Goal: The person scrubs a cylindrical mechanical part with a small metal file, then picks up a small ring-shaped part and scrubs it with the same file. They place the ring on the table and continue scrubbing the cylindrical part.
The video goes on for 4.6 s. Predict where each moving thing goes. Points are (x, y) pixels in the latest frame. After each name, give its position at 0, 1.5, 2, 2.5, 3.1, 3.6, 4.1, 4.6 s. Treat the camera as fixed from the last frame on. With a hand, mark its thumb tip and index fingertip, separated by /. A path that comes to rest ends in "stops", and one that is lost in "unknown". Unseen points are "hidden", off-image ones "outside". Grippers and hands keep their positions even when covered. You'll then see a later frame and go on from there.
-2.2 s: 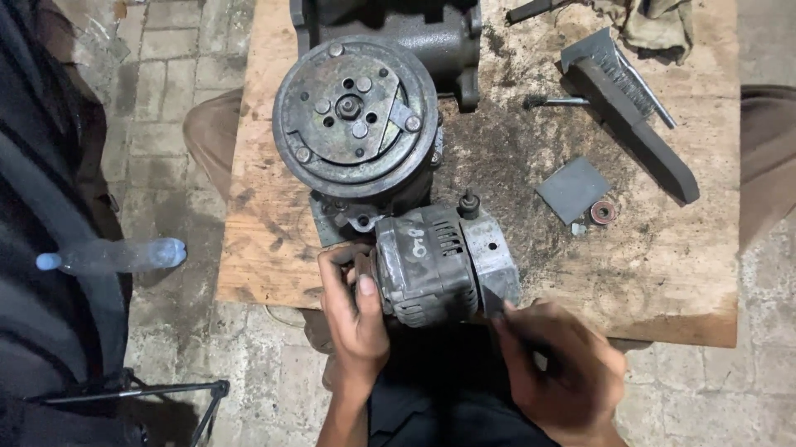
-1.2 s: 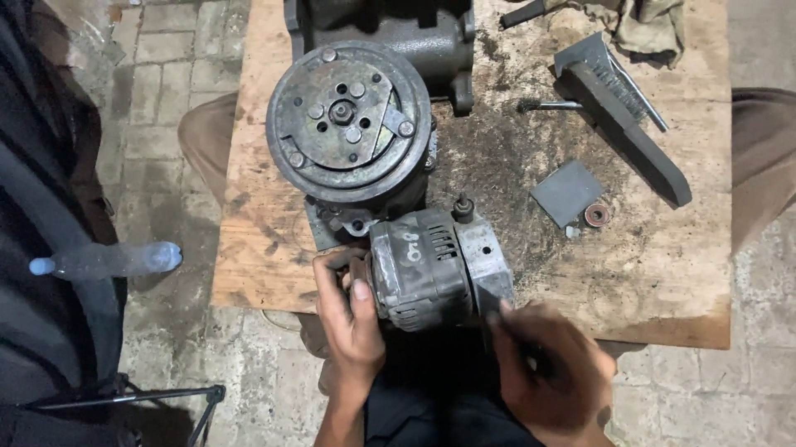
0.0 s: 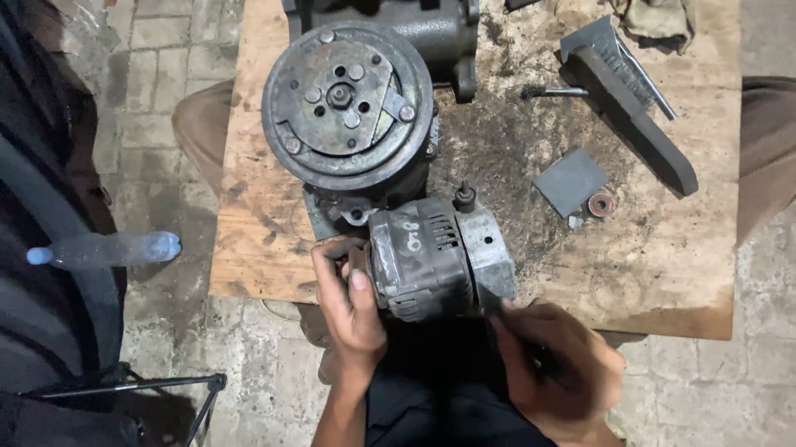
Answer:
small dark flat metal file: (504, 314) (523, 302) (506, 307) (506, 302) (566, 331) (498, 301) (505, 298) (515, 299)
right hand: (499, 324)/(508, 327) (515, 311)/(525, 322) (496, 311)/(510, 317) (496, 306)/(512, 314) (562, 341)/(590, 344) (488, 305)/(509, 315) (496, 301)/(512, 314) (509, 307)/(526, 318)

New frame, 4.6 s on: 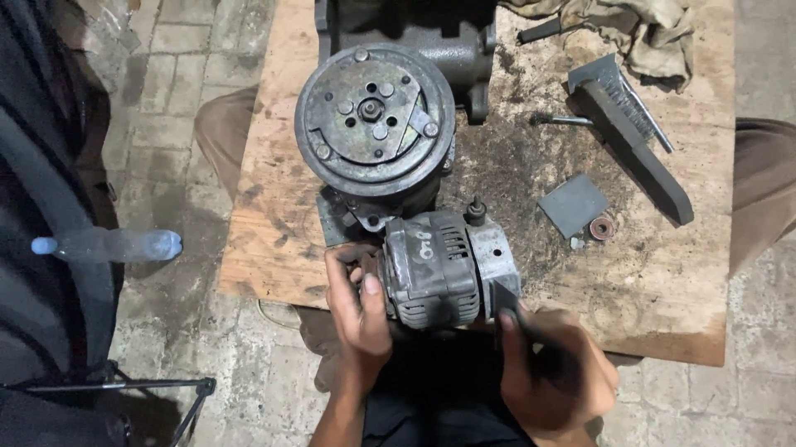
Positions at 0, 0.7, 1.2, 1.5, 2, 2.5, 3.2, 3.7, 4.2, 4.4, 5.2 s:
small dark flat metal file: (516, 310) (519, 314) (513, 313) (502, 307) (512, 313) (513, 317) (501, 313) (501, 297) (499, 304) (589, 289) (653, 222)
left hand: (374, 281)/(372, 246) (372, 280)/(370, 244) (369, 285)/(367, 250) (369, 282)/(368, 249) (369, 282)/(367, 247) (370, 283)/(366, 251) (369, 281)/(368, 248) (367, 277)/(368, 248) (362, 273)/(328, 248) (379, 269)/(340, 267) (457, 284)/(451, 290)
right hand: (510, 318)/(526, 329) (519, 320)/(535, 333) (504, 319)/(523, 325) (493, 316)/(508, 317) (507, 321)/(521, 324) (508, 323)/(527, 327) (493, 314)/(518, 322) (492, 303)/(508, 306) (487, 307)/(497, 295) (566, 285)/(593, 280) (646, 228)/(659, 208)

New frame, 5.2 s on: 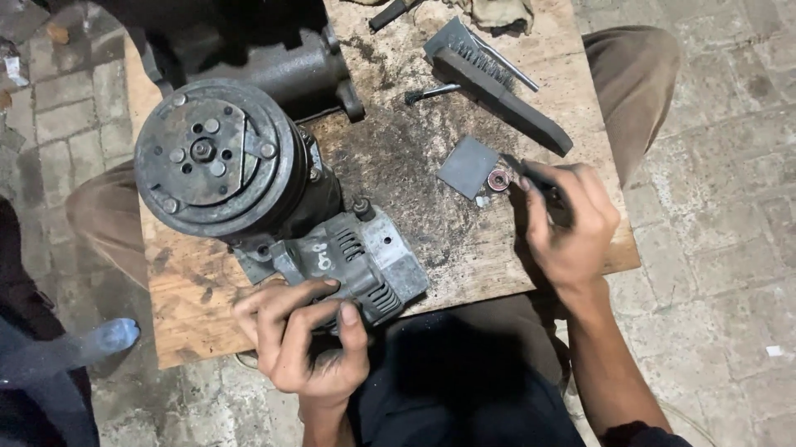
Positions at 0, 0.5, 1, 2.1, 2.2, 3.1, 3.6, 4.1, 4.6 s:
small dark flat metal file: (531, 176) (513, 182) (556, 169) (557, 170) (561, 174) (543, 192) (420, 237) (423, 248) (432, 239)
small ring bearing with red seal: (499, 179) (499, 179) (499, 179) (516, 189) (542, 213) (347, 220) (366, 243) stops
left hand: (348, 302)/(347, 308) (348, 305)/(350, 311) (426, 382)/(435, 390) (528, 191)/(515, 169) (563, 226)/(557, 198) (345, 228)/(342, 176) (377, 273)/(357, 218) (366, 270)/(356, 219) (368, 273)/(354, 220)
right hand: (528, 184)/(531, 163) (517, 196)/(515, 174) (547, 178)/(555, 171) (555, 178)/(560, 172) (558, 185)/(563, 175) (527, 207)/(544, 189) (436, 252)/(428, 241) (435, 268)/(427, 258) (446, 259)/(437, 243)

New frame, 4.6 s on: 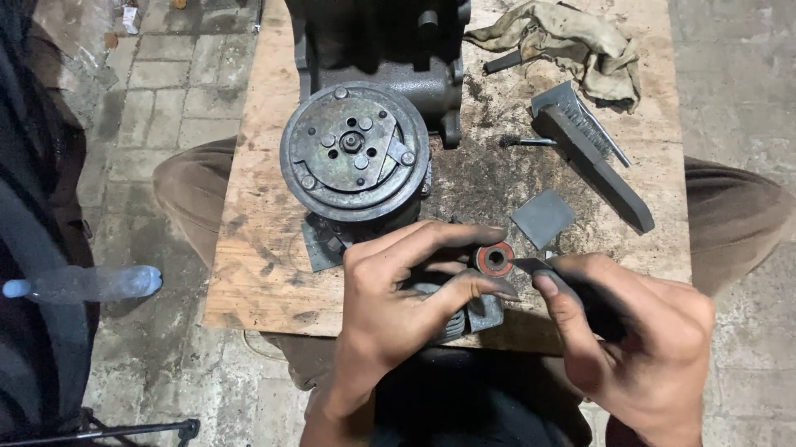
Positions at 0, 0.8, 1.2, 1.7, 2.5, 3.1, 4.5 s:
small dark flat metal file: (541, 272) (536, 269) (538, 266) (532, 271) (527, 265) (534, 267) (523, 272)
left hand: (485, 288)/(489, 236) (479, 283)/(486, 230) (479, 285)/(487, 231) (488, 289)/(489, 237) (482, 289)/(491, 240) (499, 296)/(494, 243) (501, 293)/(486, 240)
right hand: (549, 293)/(548, 276) (540, 287)/(543, 276) (543, 286)/(548, 269) (532, 284)/(533, 276) (528, 280)/(530, 265) (529, 279)/(533, 267) (518, 286)/(523, 273)

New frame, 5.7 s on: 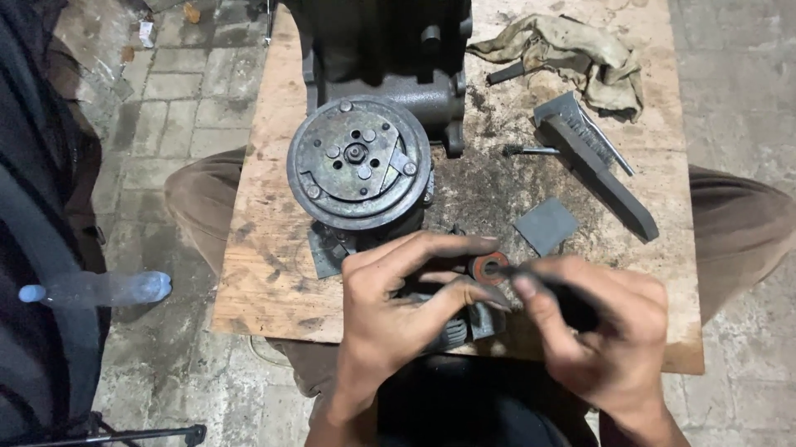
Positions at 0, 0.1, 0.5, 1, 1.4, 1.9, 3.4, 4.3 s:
small dark flat metal file: (522, 274) (525, 268) (596, 245) (554, 264) (549, 280) (566, 312) (523, 282) (516, 283)
small ring bearing with red seal: (490, 268) (488, 268) (492, 262) (481, 262) (484, 270) (512, 304) (488, 263) (492, 259)
left hand: (479, 291)/(483, 242) (480, 291)/(482, 242) (483, 290)/(487, 237) (484, 279)/(473, 255) (484, 299)/(475, 285) (488, 292)/(491, 276) (467, 269)/(470, 265) (470, 270)/(475, 263)
right hand: (517, 289)/(520, 275) (519, 282)/(526, 265) (583, 251)/(589, 244) (550, 278)/(537, 253) (500, 313)/(518, 254) (491, 316)/(527, 275) (521, 289)/(540, 290) (517, 296)/(531, 294)

